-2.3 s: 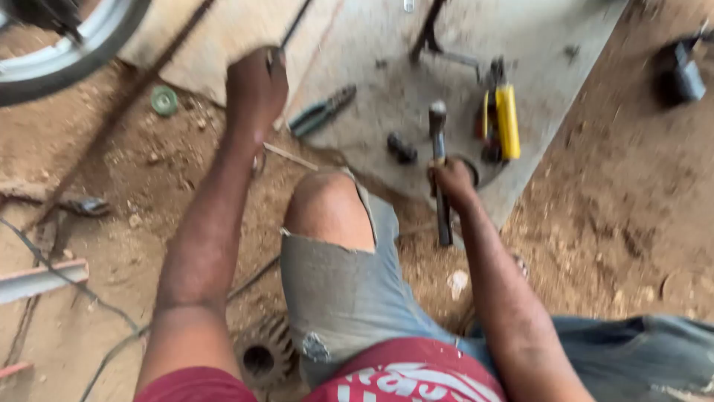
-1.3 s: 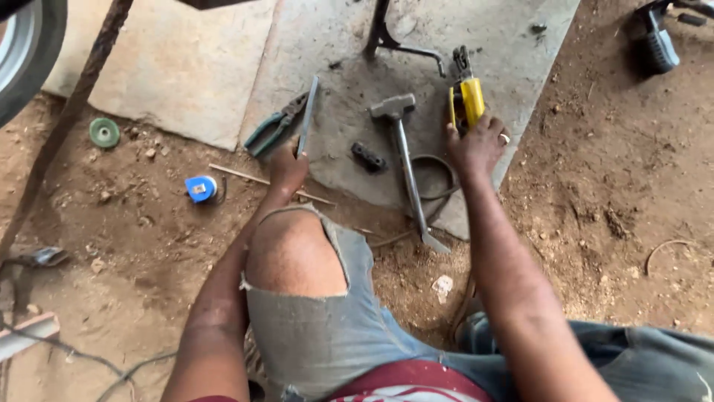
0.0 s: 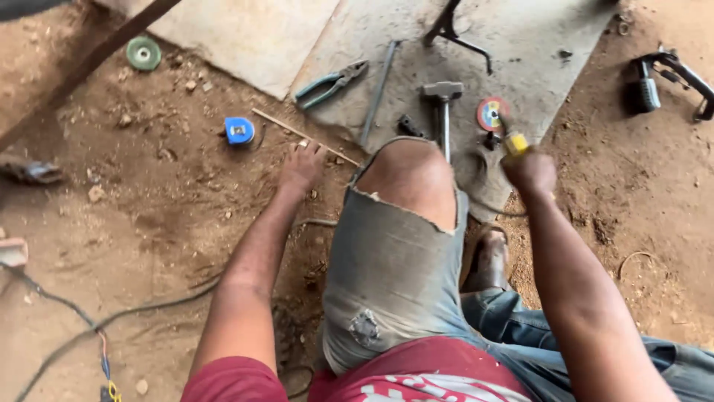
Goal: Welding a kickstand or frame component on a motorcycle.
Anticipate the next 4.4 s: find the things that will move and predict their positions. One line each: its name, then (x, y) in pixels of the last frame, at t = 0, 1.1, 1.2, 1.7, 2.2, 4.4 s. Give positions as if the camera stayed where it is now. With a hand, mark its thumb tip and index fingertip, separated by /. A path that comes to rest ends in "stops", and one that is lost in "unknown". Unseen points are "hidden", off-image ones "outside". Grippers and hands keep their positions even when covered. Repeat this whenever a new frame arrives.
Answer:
yellow electrode holder: (514, 142) (525, 117) (517, 130) (522, 138) (513, 141) (536, 140)
thin welding electrode: (307, 138) (295, 144) hidden (507, 78) (535, 83) (440, 2)
left hand: (320, 159)/(324, 148) (317, 53)/(316, 47) (342, 55)/(339, 48) (373, 58)/(404, 38) (404, 71)/(423, 44) unknown
right hand: (504, 155)/(521, 154) (513, 147)/(511, 111) (498, 160)/(492, 129) (499, 165)/(487, 135) (491, 167)/(478, 149) (500, 199)/(569, 116)

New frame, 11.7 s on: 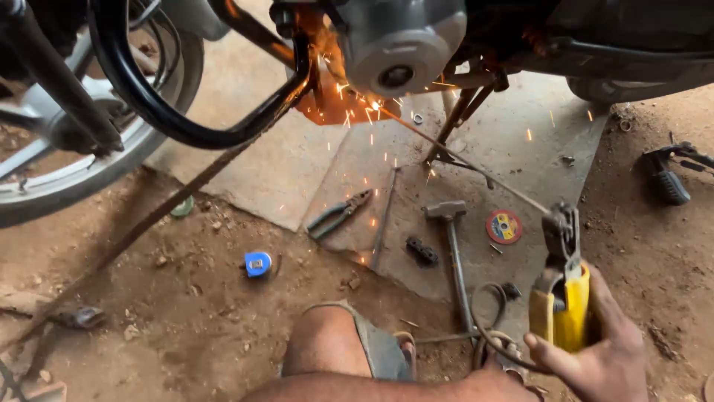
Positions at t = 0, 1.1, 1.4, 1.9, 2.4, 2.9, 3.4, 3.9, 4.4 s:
yellow electrode holder: (563, 285) (524, 288) (525, 287) (524, 288) (531, 287) (525, 284) (524, 284) (525, 296) (451, 279)
thin welding electrode: (463, 160) (449, 165) (451, 164) (450, 165) (460, 161) (454, 161) (451, 162) (397, 196) (304, 208)
right hand: (527, 332)/(580, 259) (488, 326)/(542, 268) (488, 325)/(542, 268) (487, 326)/(540, 267) (492, 323)/(542, 268) (489, 322)/(537, 267) (490, 322)/(541, 268) (523, 337)/(522, 282) (466, 232)/(465, 231)

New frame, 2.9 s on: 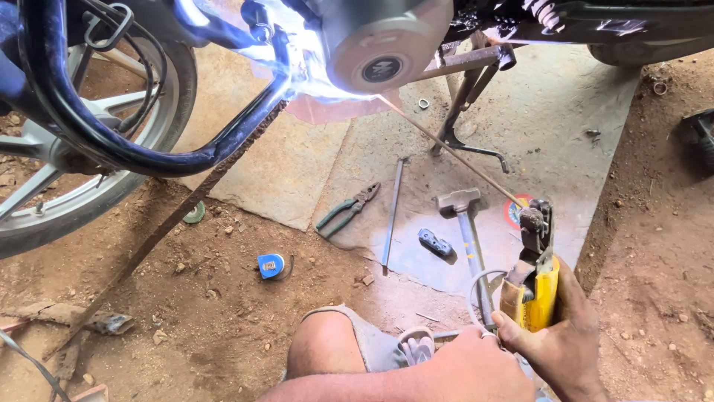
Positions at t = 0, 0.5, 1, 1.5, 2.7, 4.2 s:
steel-handled hammer: (469, 240) (469, 240) (469, 240) (469, 240) (364, 191) (369, 210)
yellow electrode holder: (533, 274) (532, 274) (535, 286) (452, 273) (375, 316) (397, 317)
thin welding electrode: (451, 151) (448, 152) (395, 191) (300, 212) (261, 252) (275, 235)
left hand: outside/(489, 401) outside (579, 393)/(566, 350) (515, 333)/(490, 286) (408, 348)/(402, 332) (428, 349)/(416, 316)
right hand: (497, 316)/(546, 255) (498, 315)/(550, 256) (535, 328)/(533, 270) (474, 221)/(474, 220) (370, 189)/(379, 169) (382, 189)/(378, 171)

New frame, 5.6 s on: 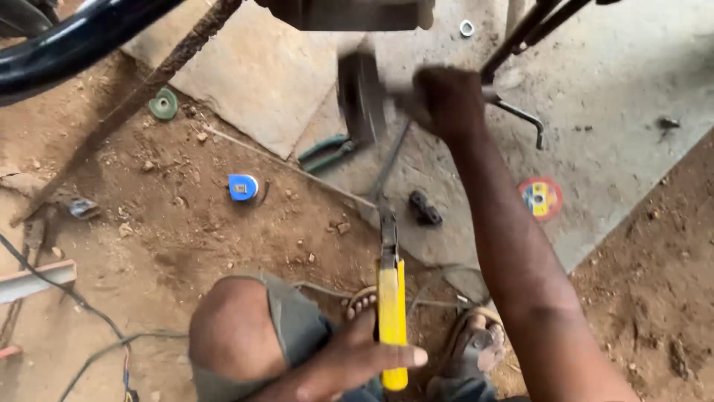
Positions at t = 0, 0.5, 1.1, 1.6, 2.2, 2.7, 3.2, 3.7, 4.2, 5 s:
steel-handled hammer: (382, 98) (470, 182) (475, 195) stops
yellow electrode holder: (390, 301) (382, 303) (451, 300) (708, 329) outside outside outside outside outside outside
thin welding electrode: (290, 166) (290, 168) (352, 142) (648, 91) (699, 67) (677, 69) outside outside (709, 69) outside
left hand: (417, 368)/(412, 324) (401, 359)/(402, 340) outside/(446, 359) (441, 300)/(441, 259) (437, 326)/(454, 278) (437, 332)/(454, 285) (441, 337)/(457, 285) (447, 339)/(473, 292) (457, 339)/(486, 286) (452, 327)/(481, 283)
right hand: (401, 120)/(426, 107) (460, 189)/(481, 195) (425, 340)/(466, 266) (598, 346)/outside (633, 358)/outside (641, 349)/outside (675, 353)/outside outside outside (690, 368)/outside

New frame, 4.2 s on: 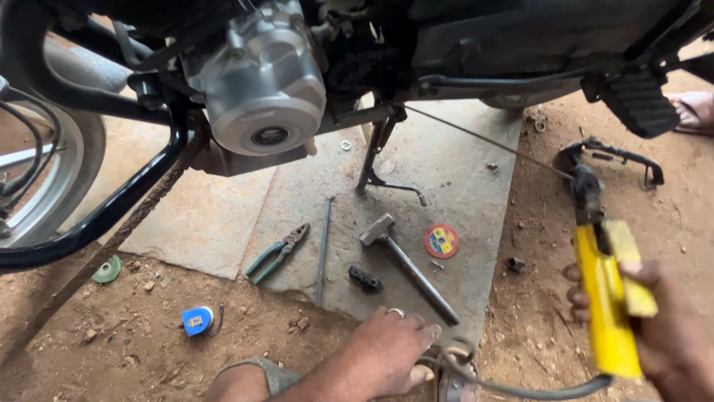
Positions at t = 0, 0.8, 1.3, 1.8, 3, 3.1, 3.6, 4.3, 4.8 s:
yellow electrode holder: (605, 279) (606, 275) (579, 282) (580, 276) (581, 298) (577, 291) (604, 286) (557, 287) (568, 279)
thin welding electrode: (489, 142) (494, 132) (474, 153) (474, 143) (472, 161) (470, 158) (496, 138) (455, 167) (466, 158)
left hand: (427, 381)/(431, 324) (420, 372)/(427, 323) (417, 378)/(422, 333) stops
right hand: (584, 299)/(590, 269) (568, 321)/(628, 248) (549, 335)/(605, 247) (546, 330)/(602, 241) (549, 349)/(604, 265) (547, 343)/(605, 260) (586, 316)/(601, 267) (537, 336)/(582, 252) (539, 333)/(591, 244)

